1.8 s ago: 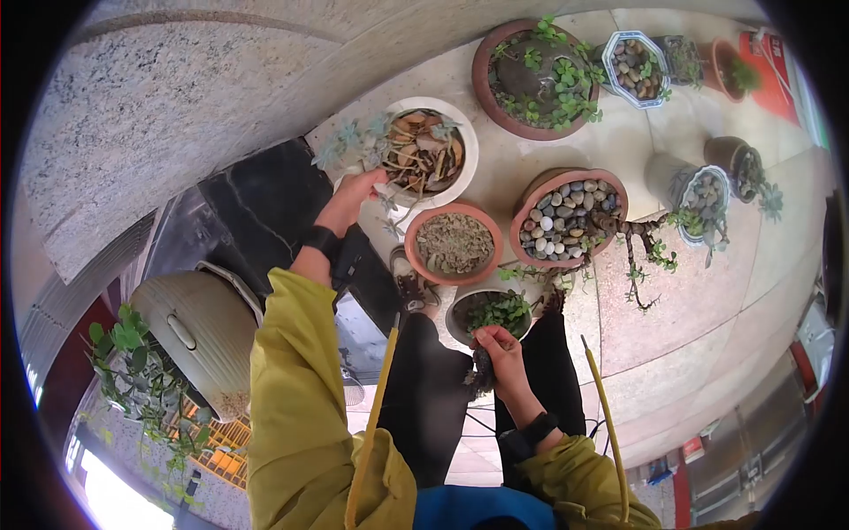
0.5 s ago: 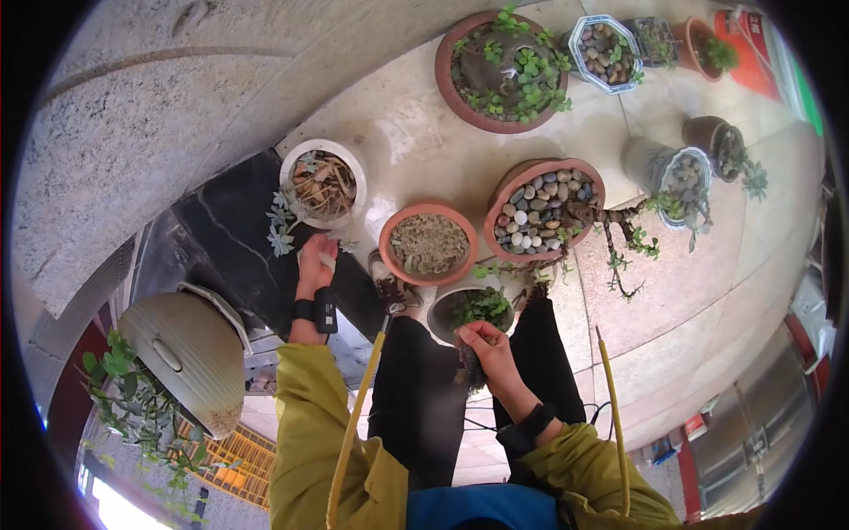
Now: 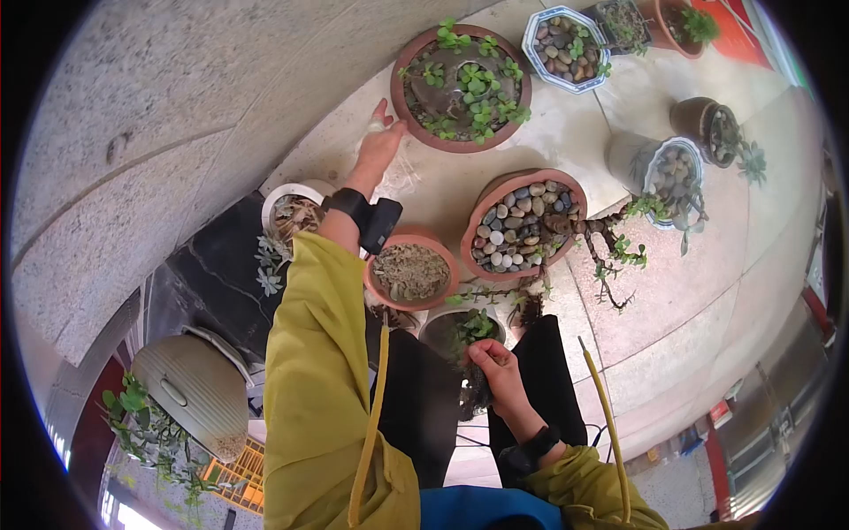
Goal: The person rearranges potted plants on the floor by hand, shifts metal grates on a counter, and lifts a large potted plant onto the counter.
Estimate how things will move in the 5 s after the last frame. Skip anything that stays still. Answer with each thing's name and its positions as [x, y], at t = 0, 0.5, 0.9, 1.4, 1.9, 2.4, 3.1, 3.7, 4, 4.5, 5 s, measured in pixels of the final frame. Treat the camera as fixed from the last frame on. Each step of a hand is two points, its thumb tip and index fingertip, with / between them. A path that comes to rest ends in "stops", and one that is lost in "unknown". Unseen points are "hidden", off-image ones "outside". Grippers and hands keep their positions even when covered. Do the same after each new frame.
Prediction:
white pot with bark chips and pale succulent: [295, 216] [295, 216] [295, 216] [295, 216] [295, 216] [295, 216] [295, 216] [295, 216] [295, 216] [295, 216] [312, 200]
wide brown pot with small green leaves: [460, 87] [462, 88] [454, 111] [420, 147] [421, 151] [438, 120] [448, 107] stops
dark gray rag: [474, 388] [478, 388] [473, 392] [472, 392] [477, 388] [477, 383] [469, 383] [459, 397] [452, 403] [446, 405] [439, 404]
left hand: [401, 120]/[382, 100] [417, 108]/[400, 94] [417, 144]/[399, 138] [380, 182]/[369, 173] [378, 183]/[376, 177] [388, 135]/[373, 122] [401, 147]/[384, 123] [378, 250]/[375, 235] [343, 276]/[339, 272] [302, 267]/[299, 257] [312, 239]/[311, 236]
right hand: [473, 346]/[470, 350] [482, 344]/[476, 347] [472, 349]/[468, 351] [468, 348]/[463, 350] [474, 345]/[468, 347] [475, 343]/[469, 346] [468, 343]/[463, 346] [455, 355]/[452, 358] [446, 361]/[442, 364] [438, 363]/[436, 366] [431, 364]/[430, 368]

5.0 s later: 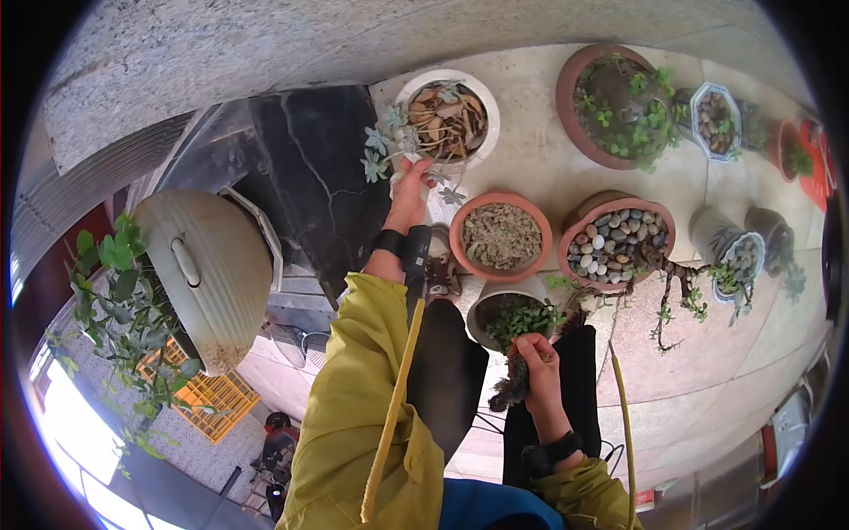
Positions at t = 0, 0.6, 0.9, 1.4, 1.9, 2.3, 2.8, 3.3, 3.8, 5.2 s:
white pot with bark chips and pale succulent: [446, 119] [513, 90] stops
terracotta pot of dry soil: [500, 236] [500, 236] [500, 236] [501, 236] [459, 205] [412, 153] [409, 151] [404, 138] [400, 117] hidden
dark gray rag: [512, 382] [513, 379] [510, 377] [505, 381] [506, 382] [502, 378] [499, 378] [503, 379] [503, 387] [552, 349]
left hand: [428, 158]/[424, 155] [484, 119]/[478, 113] [489, 120]/[482, 111] [467, 218]/[466, 202] [425, 176]/[428, 164] [390, 112]/[388, 100] [410, 209]/[411, 210] [402, 179]/[400, 179] [409, 166]/[406, 163] [467, 318]/[460, 301]
right hand: [522, 337]/[516, 340] [524, 333]/[518, 335] [520, 331]/[515, 335] [515, 334]/[510, 336] [519, 335]/[513, 339] [515, 334]/[509, 337] [510, 330]/[504, 333] [516, 331]/[509, 335] [513, 342]/[508, 345] [566, 313]/[562, 314]

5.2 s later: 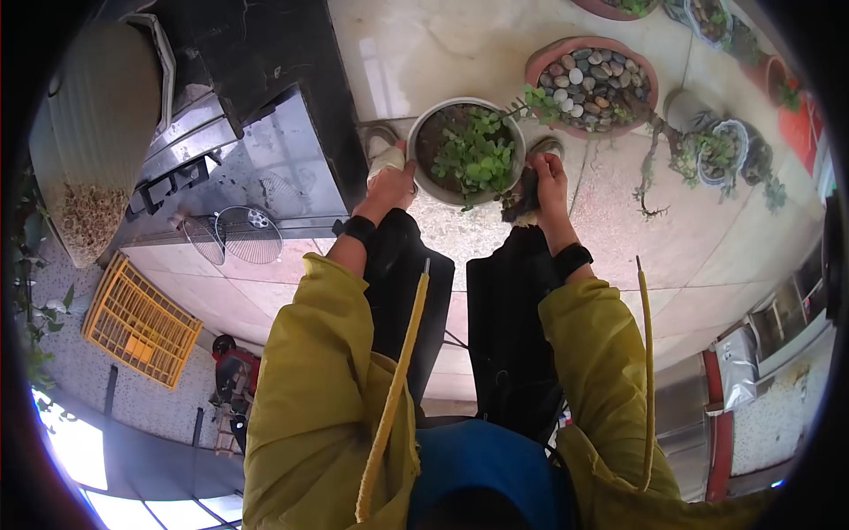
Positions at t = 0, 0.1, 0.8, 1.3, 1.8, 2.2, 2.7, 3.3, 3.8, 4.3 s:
white pot with leafy green plant: [466, 151] [461, 144] [421, 130] [383, 208] [428, 311] [451, 351] [435, 148] [434, 43] [445, 28] [443, 27]
dark gray rag: [521, 196] [521, 191] [504, 188] [507, 317] outside outside [563, 288] [500, 95] [509, 86] [482, 203]
left hand: [410, 162]/[400, 145] [404, 152]/[398, 138] [341, 160]/[341, 146] [300, 243]/[306, 240] [310, 317]/[312, 288] [304, 405]/[299, 386] [333, 193]/[333, 173] [373, 43]/[364, 28] [371, 29]/[365, 3] [408, 29]/outside
right hand: [538, 151]/[531, 155] [540, 145]/[534, 148] [516, 120]/[511, 124] [527, 222]/[515, 224] outside [665, 525]/[654, 511] [614, 168]/[594, 171] [524, 41]/[516, 43] [541, 33]/[533, 36] [516, 132]/[500, 141]

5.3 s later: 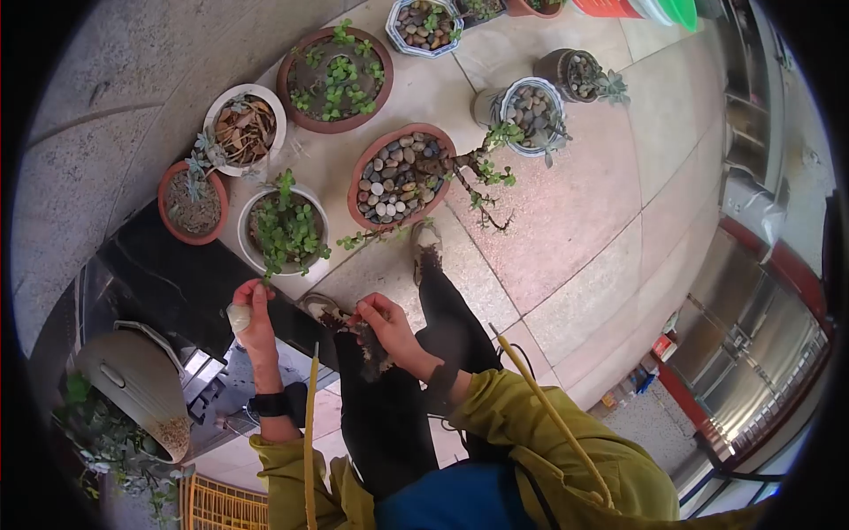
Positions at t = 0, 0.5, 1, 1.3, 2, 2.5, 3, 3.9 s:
octagonal blue-and-white pot with pebbles: [424, 24] [424, 24] [424, 24] [424, 24] [424, 24] [424, 24] [426, 24] [466, 53]
dark gray rag: [371, 348] [501, 378] [570, 384] [611, 307] [671, 203] [634, 138] [614, 89] [605, 103]
left hand: [258, 284]/[259, 282] [330, 335]/[322, 325] [453, 340]/[444, 326] [477, 302]/[468, 290] [606, 183]/[594, 173] [467, 63]/[450, 66] [416, 42]/[408, 43] [450, 67]/[439, 68]
right hand: [362, 301]/[358, 309] [498, 323]/[489, 332] [588, 318]/[575, 324] [625, 252]/[618, 258] [669, 158]/[664, 163] [616, 104]/[612, 109] [595, 72]/[592, 74] [587, 83]/[584, 87]

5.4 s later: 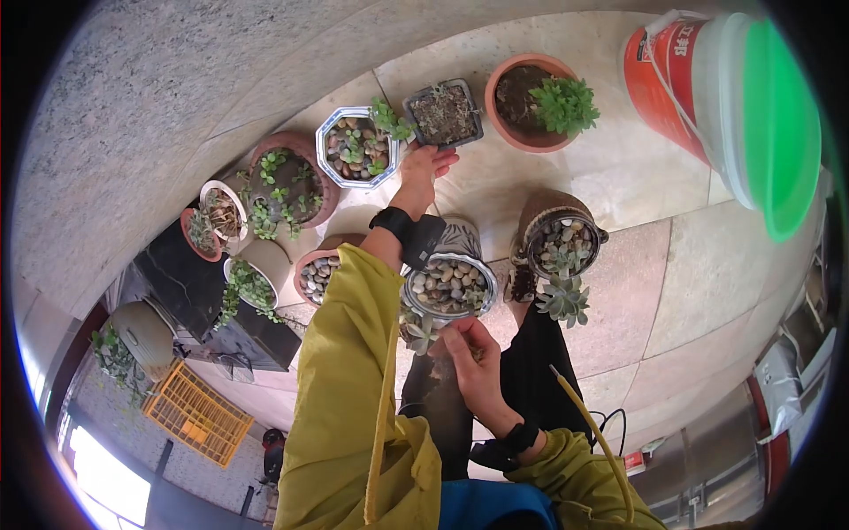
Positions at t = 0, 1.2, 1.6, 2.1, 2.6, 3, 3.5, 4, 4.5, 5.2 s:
terracotta pot with bushy green plant: [535, 102] [535, 102] [535, 102] [597, 142] [552, 94] [538, 89] stops
brown glazed pot with rosette succulent: [560, 237] [560, 237] [560, 237] [560, 237] [560, 237] [560, 237] [563, 240] [525, 204] [517, 211] [572, 230]
dark gray rag: [435, 374] [439, 367] [453, 360] [486, 352] [481, 354] [486, 361] [487, 374] [496, 371] [485, 374] [473, 377]
left hand: [431, 142]/[433, 136] [435, 134]/[435, 131] [520, 130]/[512, 115] [572, 159]/[573, 161] [536, 119]/[531, 109] [551, 224]/[536, 182] [548, 236]/[544, 190] [503, 213]/[497, 178] [500, 212]/[494, 172] [558, 232]/[551, 190]
right hand: [448, 330]/[444, 332] [447, 324]/[443, 324] [475, 314]/[470, 315] [500, 310]/[494, 313] [496, 308]/[492, 308] [499, 310]/[493, 311] [497, 326]/[491, 327] [499, 333]/[493, 334] [486, 333]/[480, 332] [478, 334]/[473, 335]

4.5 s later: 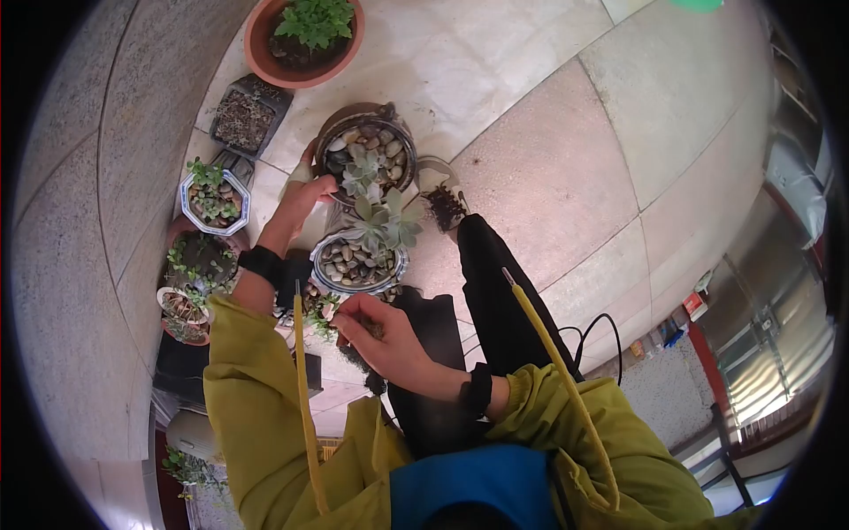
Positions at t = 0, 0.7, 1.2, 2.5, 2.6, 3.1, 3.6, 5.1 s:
brown glazed pot with rosette succulent: [365, 158] [435, 138] stops
tall round blue-and-white pot with pebbles: [358, 261] [358, 261] [358, 261] [344, 277] [345, 275] [357, 273] [394, 290] [284, 441]
dark gray rag: [361, 358] [362, 360] [360, 369] [404, 304] [404, 303] [417, 302] [435, 333] [417, 436]
left hand: [332, 178]/[318, 140] [400, 158]/[382, 116] [410, 148]/[411, 138] [309, 271]/[307, 263] [309, 271]/[306, 263] [320, 265]/[319, 257] [367, 284]/[368, 275] [315, 450]/[295, 450]
right hand: [338, 319]/[338, 319] [342, 319]/[344, 320] [340, 331]/[341, 331] [397, 257]/[395, 261] [398, 253]/[396, 259] [416, 255]/[414, 259] [442, 289]/[439, 293] [382, 419]/[387, 414]

